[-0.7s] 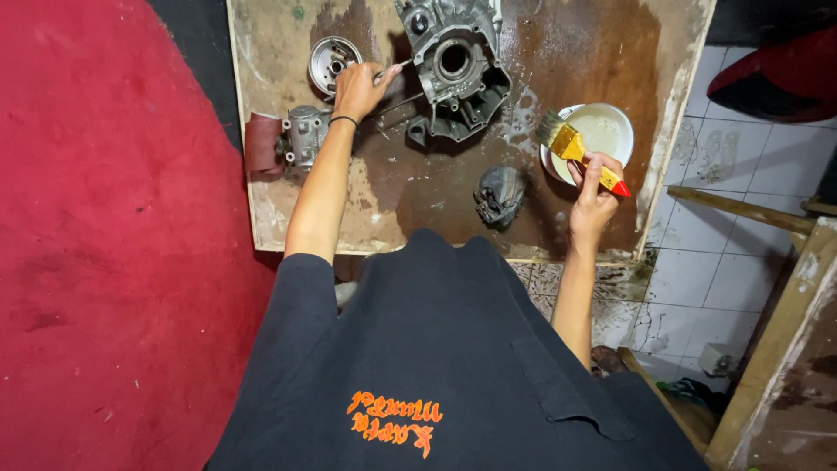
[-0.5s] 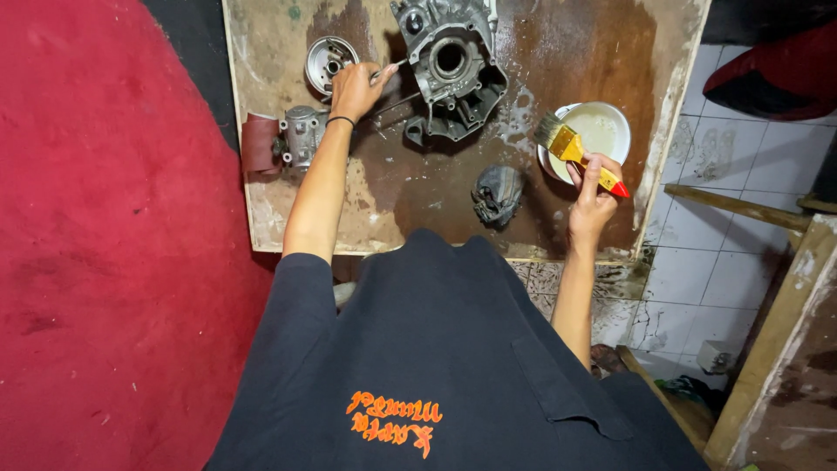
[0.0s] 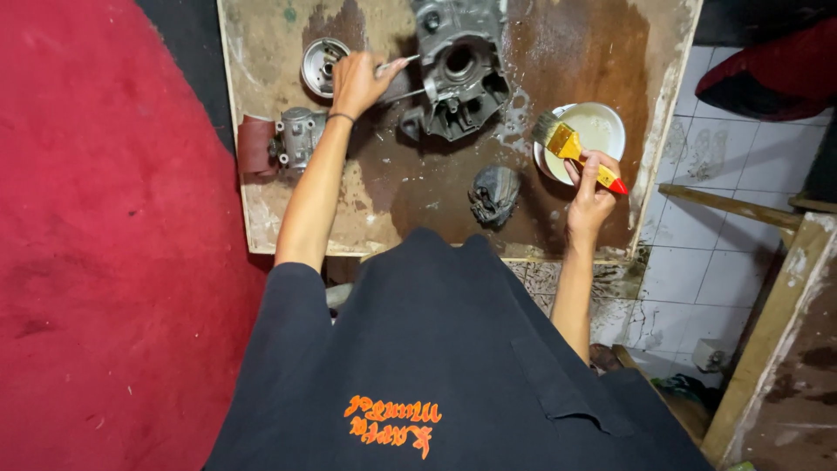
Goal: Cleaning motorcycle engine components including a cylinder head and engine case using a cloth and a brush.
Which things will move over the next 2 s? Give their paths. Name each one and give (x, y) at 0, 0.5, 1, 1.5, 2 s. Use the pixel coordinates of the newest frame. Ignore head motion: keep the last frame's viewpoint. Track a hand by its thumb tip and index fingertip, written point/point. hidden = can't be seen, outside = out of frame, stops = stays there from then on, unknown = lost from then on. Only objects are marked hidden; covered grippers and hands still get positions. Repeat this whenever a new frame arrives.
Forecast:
grey metal engine case: (458, 68) (465, 129) (453, 169) (448, 164) (443, 166)
yellow paintbrush with red tip: (573, 148) (595, 153) (548, 151) (433, 136) (408, 117)
left hand: (405, 60)/(378, 80) (427, 160)/(401, 163) (402, 195)/(390, 193) (401, 193)/(387, 188) (401, 192)/(389, 185)
right hand: (599, 162)/(592, 156) (616, 169)/(611, 164) (575, 162)/(568, 157) (440, 157)/(429, 134) (409, 134)/(404, 120)

